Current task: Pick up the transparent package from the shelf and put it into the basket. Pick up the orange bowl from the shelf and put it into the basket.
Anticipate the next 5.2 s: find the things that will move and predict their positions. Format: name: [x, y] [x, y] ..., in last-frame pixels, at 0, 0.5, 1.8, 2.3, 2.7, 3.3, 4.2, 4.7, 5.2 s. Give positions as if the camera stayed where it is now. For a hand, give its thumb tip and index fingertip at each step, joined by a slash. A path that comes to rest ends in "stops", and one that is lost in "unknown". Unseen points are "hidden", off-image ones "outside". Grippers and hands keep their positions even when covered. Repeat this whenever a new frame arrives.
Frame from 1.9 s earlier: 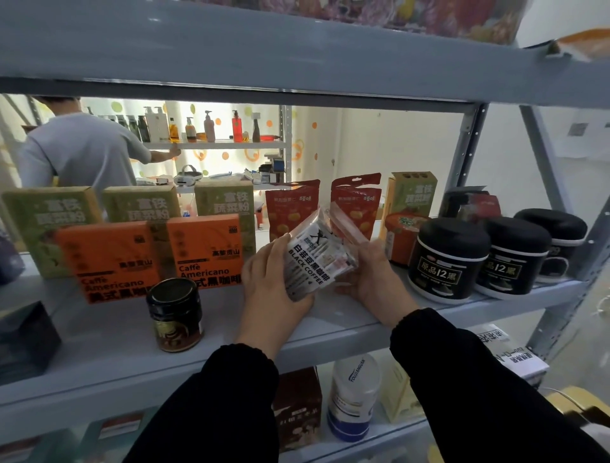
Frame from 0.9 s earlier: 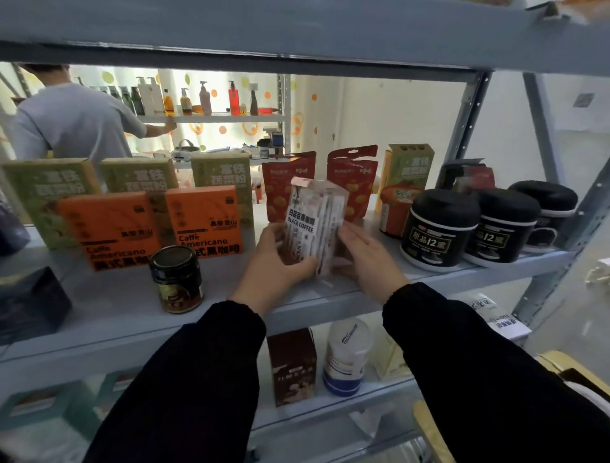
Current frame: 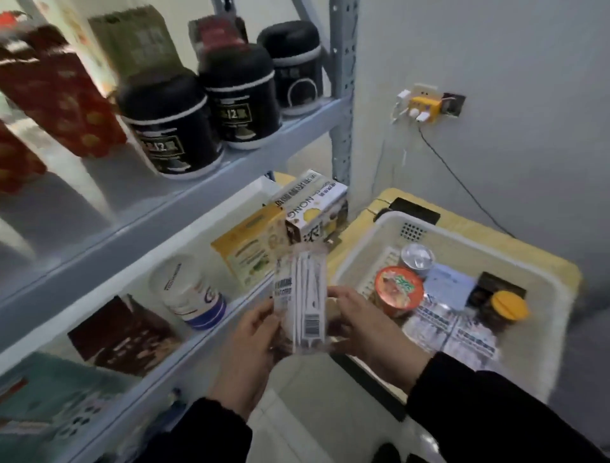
transparent black coffee package: [301, 298] [408, 303] [452, 275] [454, 272] [454, 272] hidden hidden hidden hidden
orange instant noodle bowl: [125, 115] [125, 115] [125, 115] [125, 115] [125, 115] [125, 115] [125, 115] [116, 92] [114, 98]
left hand: [278, 316]/[288, 301] [395, 307]/[407, 305] [417, 303]/[436, 290] [419, 314]/[434, 288] [431, 293]/[437, 266] [290, 246]/[272, 213] [55, 235]/[47, 210] [48, 231]/[46, 208] [48, 232]/[45, 208]
right hand: [334, 293]/[319, 292] [412, 312]/[417, 294] [453, 303]/[457, 294] [446, 344]/[456, 311] [448, 305]/[453, 275] [307, 226]/[293, 200] [39, 184]/[18, 116] [89, 125]/[108, 96] [84, 109]/[96, 101]

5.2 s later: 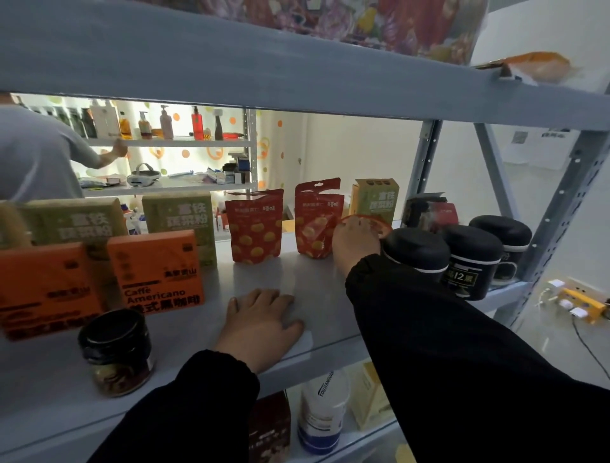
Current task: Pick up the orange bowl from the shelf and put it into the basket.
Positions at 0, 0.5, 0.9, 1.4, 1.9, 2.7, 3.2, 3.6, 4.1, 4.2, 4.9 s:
orange instant noodle bowl: [367, 234] [330, 258] [298, 269] [307, 269] [303, 260] [289, 264] [314, 256] [296, 266] [295, 269] [291, 268] [303, 267]
left hand: [300, 314]/[294, 292] [300, 316]/[293, 295] [297, 316]/[282, 300] [298, 307]/[276, 291] [291, 290]/[285, 254] [296, 264]/[266, 245] [301, 274]/[288, 238] [286, 269]/[263, 243] [262, 256]/[275, 251] [250, 257]/[277, 264] [270, 255]/[281, 263]
right hand: [345, 234]/[348, 229] [327, 240]/[328, 240] [293, 274]/[298, 245] [301, 277]/[329, 253] [334, 246]/[319, 239] [316, 260]/[313, 250] [345, 248]/[318, 251] [317, 260]/[316, 258] [319, 267]/[322, 249] [325, 261]/[325, 245] [325, 252]/[326, 242]

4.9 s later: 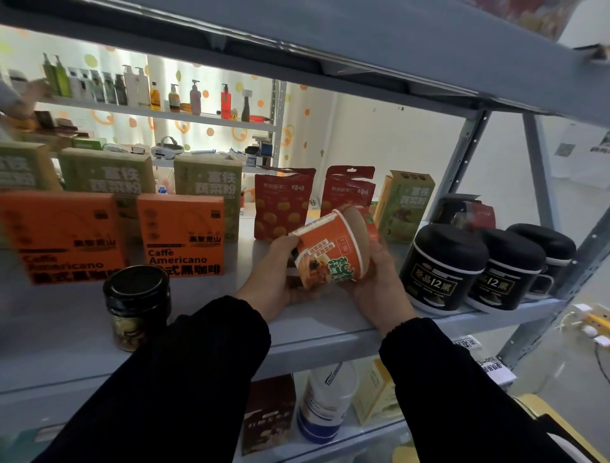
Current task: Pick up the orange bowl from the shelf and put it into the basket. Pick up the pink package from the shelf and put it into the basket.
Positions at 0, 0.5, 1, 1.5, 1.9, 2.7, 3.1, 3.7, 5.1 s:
orange instant noodle bowl: [332, 249] [331, 253] [330, 250] [458, 403] outside outside outside outside hidden
left hand: [298, 233]/[308, 243] [304, 229]/[312, 241] [308, 244]/[310, 217] [446, 437]/[434, 354] outside outside outside outside/[580, 459] [471, 246]/[478, 237]
right hand: [357, 236]/[354, 228] [347, 242]/[339, 233] [352, 253]/[346, 240] [470, 394]/[472, 381] outside outside outside outside [478, 225]/[469, 210]

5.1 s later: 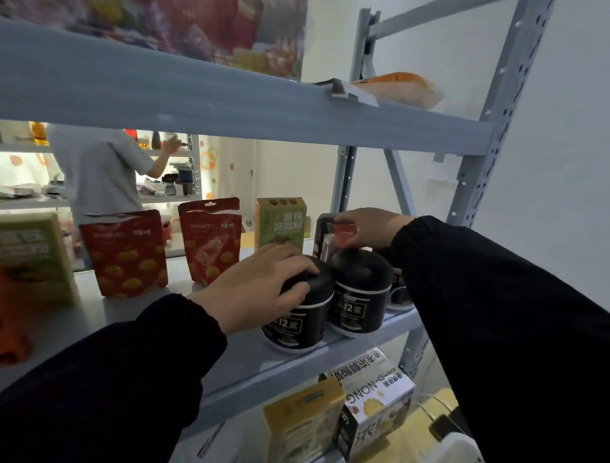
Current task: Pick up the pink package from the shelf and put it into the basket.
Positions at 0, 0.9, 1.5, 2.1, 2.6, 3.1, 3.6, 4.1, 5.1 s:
pink and clear package: [339, 240] [229, 248] [154, 285] [162, 288] [175, 292] [177, 294] [172, 294] outside outside
left hand: [308, 279]/[319, 267] [202, 293]/[183, 254] [128, 288]/[142, 285] [133, 277]/[156, 284] [145, 299]/[149, 279] [150, 301]/[154, 290] [152, 302]/[150, 293] outside outside
right hand: [339, 247]/[334, 231] [239, 239]/[233, 222] [148, 293]/[161, 284] [168, 297]/[175, 284] [171, 309]/[193, 286] [184, 295]/[183, 293] [176, 291]/[177, 289] outside outside

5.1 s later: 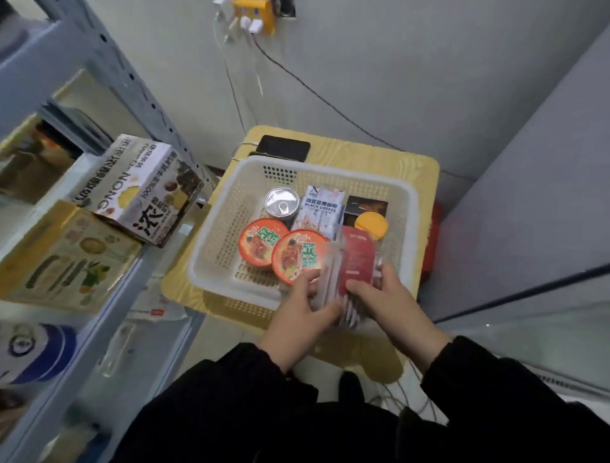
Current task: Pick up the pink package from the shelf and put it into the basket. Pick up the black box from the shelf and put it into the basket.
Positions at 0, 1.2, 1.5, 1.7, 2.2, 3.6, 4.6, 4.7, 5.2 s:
left hand: [345, 300]/[329, 270] [339, 315]/[343, 294] [332, 322]/[335, 286] [292, 316]/[282, 267] outside outside outside outside outside
right hand: [343, 282]/[356, 263] [357, 309]/[358, 280] [353, 312]/[350, 280] [310, 289]/[301, 255] outside outside unknown

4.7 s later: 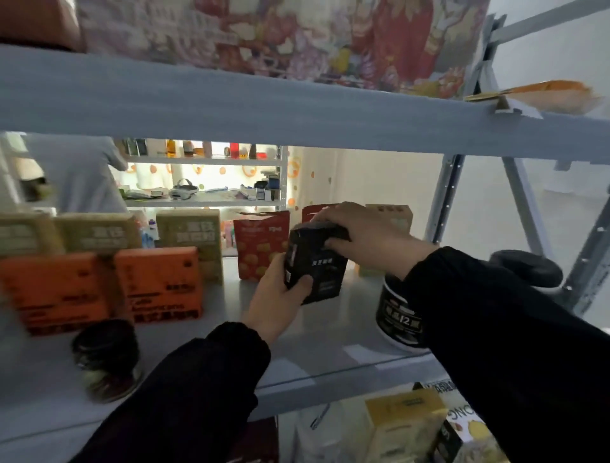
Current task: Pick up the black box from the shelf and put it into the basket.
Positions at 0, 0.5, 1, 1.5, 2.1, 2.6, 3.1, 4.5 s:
black coffee box: [316, 262] [291, 281] [294, 299] [299, 280] [319, 309] outside outside outside
left hand: [308, 275]/[305, 261] [269, 288]/[264, 271] [307, 312]/[295, 271] [280, 285]/[278, 270] [292, 315]/[291, 270] outside outside outside
right hand: [329, 242]/[312, 224] [296, 290]/[312, 267] [300, 289]/[304, 277] [304, 292]/[315, 272] [326, 320]/[330, 295] outside outside outside

